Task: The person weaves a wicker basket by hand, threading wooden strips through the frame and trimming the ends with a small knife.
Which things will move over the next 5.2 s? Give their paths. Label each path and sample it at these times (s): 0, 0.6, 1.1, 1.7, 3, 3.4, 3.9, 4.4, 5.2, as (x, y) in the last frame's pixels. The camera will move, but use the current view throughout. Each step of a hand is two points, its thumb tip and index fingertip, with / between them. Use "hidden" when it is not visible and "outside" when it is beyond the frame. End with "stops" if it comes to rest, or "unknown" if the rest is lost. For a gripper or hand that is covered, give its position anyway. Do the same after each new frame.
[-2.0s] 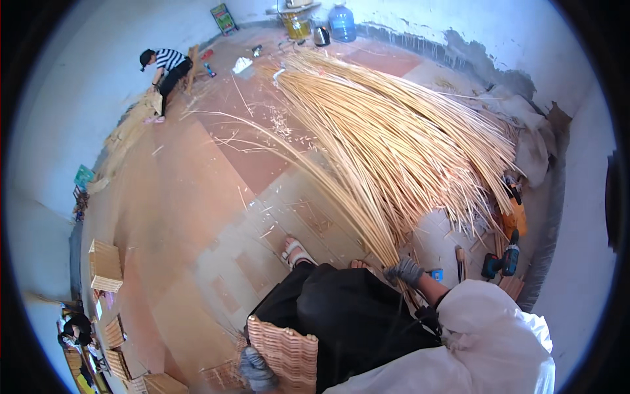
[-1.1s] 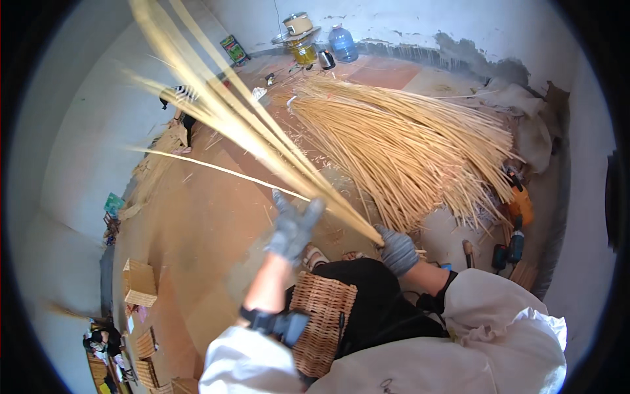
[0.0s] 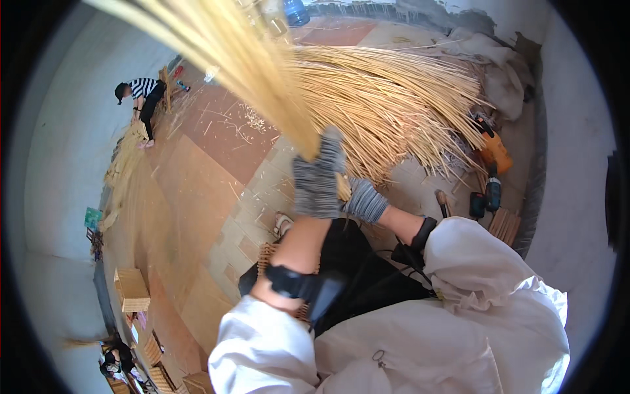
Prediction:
woven wicker panel: (276, 268) (276, 268) (276, 268) (276, 268) (276, 268) (276, 268) (250, 291) (255, 247) (273, 275)
bundle of wicker strips: (276, 98) (198, 150) (239, 141) (280, 144) (300, 66) (388, 125) (290, 145) (312, 176) (293, 188)
thin wicker strip: hidden hidden hidden (272, 184) (287, 221) outside hidden hidden hidden
left hand: (326, 128)/(329, 134) (225, 154)/(215, 145) (199, 125)/(216, 122) (292, 193)/(297, 191) (249, 329)/(250, 327) outside (267, 309)/(248, 297) (267, 260)/(261, 257) (269, 252)/(261, 250)
right hand: (333, 209)/(334, 184) (297, 238)/(287, 233) (275, 198)/(265, 193) (276, 172)/(267, 169) (289, 53)/(273, 54) (386, 109)/(372, 110) (349, 181)/(339, 184) (356, 210)/(361, 213) (366, 180)/(368, 178)

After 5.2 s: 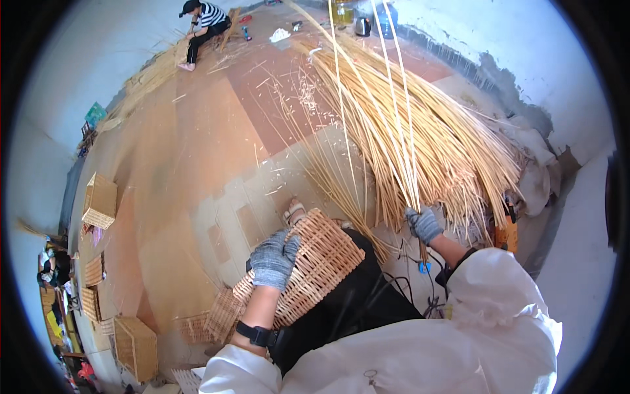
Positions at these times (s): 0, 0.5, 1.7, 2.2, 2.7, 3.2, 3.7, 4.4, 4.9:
woven wicker panel: (305, 266) (305, 267) (296, 286) (310, 266) (313, 276) (314, 276) (311, 273) (305, 270) (312, 275)
small bunch of wicker strips: (404, 138) (436, 124) (250, 211) (269, 164) (298, 179) (302, 180) (291, 185) (268, 181) (301, 190)
wicker strip: hidden hidden hidden (409, 150) (398, 158) (386, 145) (394, 144) (385, 152) (390, 162)
wicker strip: hidden hidden hidden hidden hidden hidden hidden (308, 165) (417, 180)
left hand: (296, 237)/(284, 230) (293, 237)/(282, 231) (289, 231)/(285, 217) (319, 243)/(308, 214) (334, 258)/(329, 228) (341, 257)/(333, 227) (333, 246)/(322, 222) (306, 236)/(297, 214) (333, 253)/(335, 233)
right hand: (406, 209)/(406, 208) (423, 169)/(416, 169) (318, 285)/(314, 269) (378, 200)/(375, 195) (362, 202)/(365, 198) (381, 171)/(375, 192) (381, 180)/(378, 202) (335, 256)/(335, 252) (378, 218)/(386, 210)

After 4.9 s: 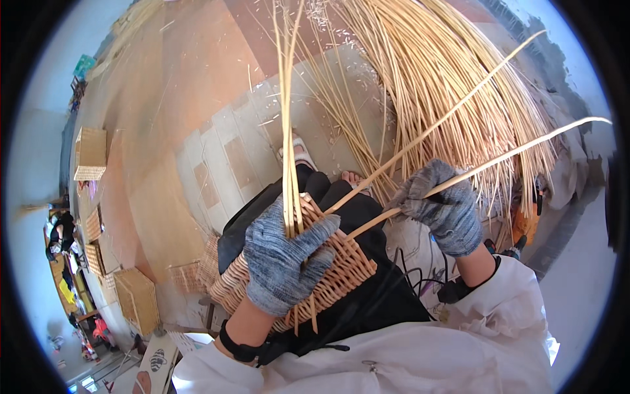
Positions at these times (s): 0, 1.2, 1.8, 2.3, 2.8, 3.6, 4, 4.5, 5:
woven wicker panel: (300, 271) (307, 269) (296, 269) (280, 274) (281, 251) (275, 257) (275, 250) (256, 257) (285, 273)
small bunch of wicker strips: (288, 148) (296, 152) (272, 146) (228, 126) (284, 136) (287, 148) (293, 132) (275, 122) (256, 144)
wicker strip: (438, 123) (436, 135) (425, 102) (430, 93) (421, 115) (405, 89) (426, 97) (436, 69) (396, 43)
wicker strip: (477, 169) (475, 164) (488, 250) (467, 127) (449, 146) (435, 120) (436, 141) (449, 122) (425, 74)
wicker strip: hidden hidden hidden hidden (497, 172) (465, 148) (464, 131) (494, 267) (422, 86)
left hand: (331, 250)/(337, 223) (345, 236)/(344, 218) (307, 219)/(318, 206) (289, 232)/(261, 196) (346, 274)/(339, 220) (343, 263)/(321, 210) (360, 263)/(337, 214) (348, 254)/(322, 205) (258, 222)/(256, 207)
right hand: (406, 211)/(420, 200) (474, 170)/(448, 205) (437, 211)/(418, 204) (290, 285)/(293, 266) (424, 212)/(432, 204) (456, 165)/(428, 182) (468, 139)/(452, 179) (425, 211)/(402, 241) (367, 152)/(364, 193)

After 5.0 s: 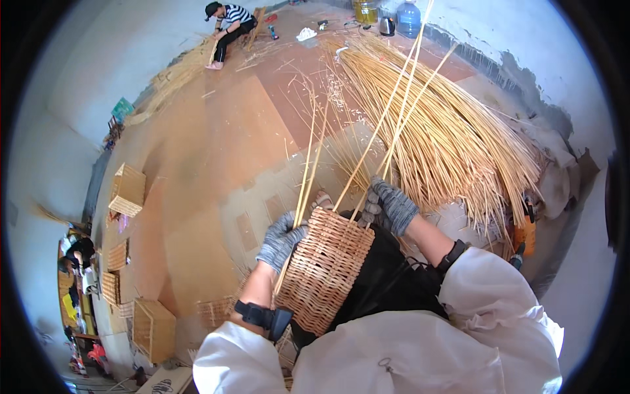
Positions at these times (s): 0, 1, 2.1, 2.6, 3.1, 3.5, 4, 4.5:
woven wicker panel: (323, 268) (312, 227) (341, 255) (343, 254) (343, 258) (335, 260) (342, 256) (333, 245)
small bunch of wicker strips: (308, 177) (126, 332) hidden hidden hidden hidden hidden hidden
wicker strip: (384, 113) (181, 234) hidden hidden hidden hidden hidden hidden
wicker strip: (402, 128) (182, 248) hidden hidden hidden hidden hidden hidden
wicker strip: (398, 133) (179, 272) hidden hidden hidden hidden hidden hidden
wicker strip: hidden hidden (455, 152) (404, 140) (422, 145) (430, 208) (426, 134) (406, 139)
wicker strip: hidden hidden (293, 158) (295, 174) (308, 184) (295, 183) (388, 163) (411, 142)
left hand: (306, 230)/(304, 220) (157, 322)/(139, 293) (357, 244)/(333, 209) (361, 245)/(338, 214) (368, 244)/(341, 216) (355, 239)/(331, 216) (356, 228)/(324, 197) (366, 249)/(325, 208)
right hand: (374, 176)/(375, 199) (323, 187)/(331, 181) (401, 183)/(407, 175) (380, 188)/(381, 183) (408, 170)/(397, 184) (390, 184)/(386, 191) (382, 193)/(376, 187) (380, 192)/(381, 184)

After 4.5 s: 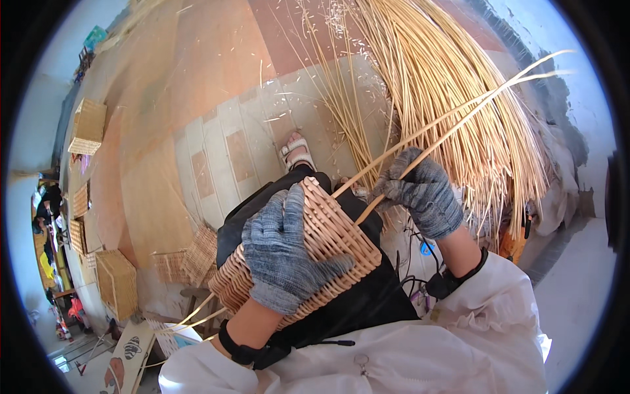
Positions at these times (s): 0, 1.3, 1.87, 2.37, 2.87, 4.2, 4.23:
woven wicker panel: (300, 251) (300, 240) (300, 227) (286, 240) stops
wicker strip: (448, 115) (398, 100) (387, 93) (414, 85) (424, 82) stops
wicker strip: (458, 126) (473, 155) (429, 116) (439, 107) (450, 113) (444, 107) (446, 108)
wicker strip: hidden hidden hidden (490, 146) (477, 134) (438, 120) (442, 116)
left hand: (346, 261)/(295, 191) (344, 258)/(294, 187) (349, 268)/(308, 196) (351, 262)/(300, 182) (362, 254)/(310, 178) (372, 236)/(313, 174) (374, 235)/(315, 173)
right hand: (387, 186)/(391, 172) (423, 167)/(415, 151) (391, 203)/(389, 204) (460, 190)/(456, 193) (444, 163)/(445, 153) (451, 142)/(438, 175) (449, 143)/(436, 179)

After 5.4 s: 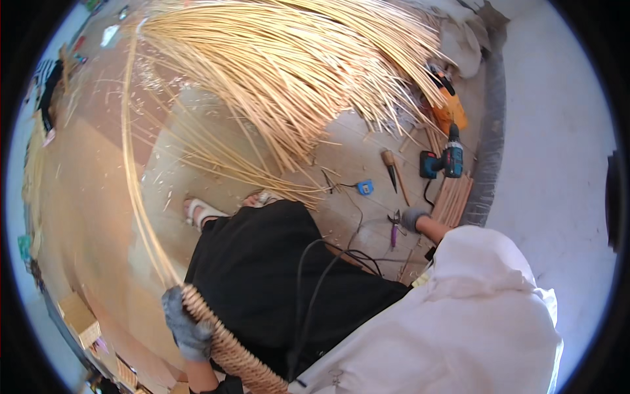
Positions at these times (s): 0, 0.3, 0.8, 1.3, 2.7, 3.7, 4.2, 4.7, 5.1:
woven wicker panel: (231, 350) (205, 333) (226, 327) (233, 338) (231, 339) (233, 336) (230, 333) (236, 327) (228, 330)
wicker strip: (128, 167) (136, 143) (144, 165) (133, 171) (141, 197) (142, 215) (137, 218) (118, 222) (129, 191)
wicker strip: (132, 177) (138, 148) (153, 162) (147, 173) (157, 198) (154, 208) (147, 209) (129, 216) (139, 188)
wicker strip: (132, 182) (139, 152) (156, 166) (155, 175) (162, 192) (154, 195) (148, 197) (135, 210) (144, 189)
wooden-handled awl: (390, 169) (390, 169) (370, 170) (292, 247) (233, 291) (223, 286) (204, 292) (211, 283) (238, 270)
left hand: (207, 308)/(181, 286) (175, 297)/(178, 292) (240, 320)/(193, 276) (248, 317)/(195, 256) (251, 321)/(203, 262) (251, 315)/(201, 258) (247, 311)/(197, 256) (228, 294)/(181, 255) (239, 316)/(193, 276)
right hand: (402, 222)/(407, 221) (406, 206)/(409, 203) (371, 163)/(376, 155) (343, 247)/(313, 217) (302, 275)/(261, 271) (289, 275)/(256, 272) (266, 279)/(247, 271) (260, 240)/(246, 230) (282, 182)/(284, 177)

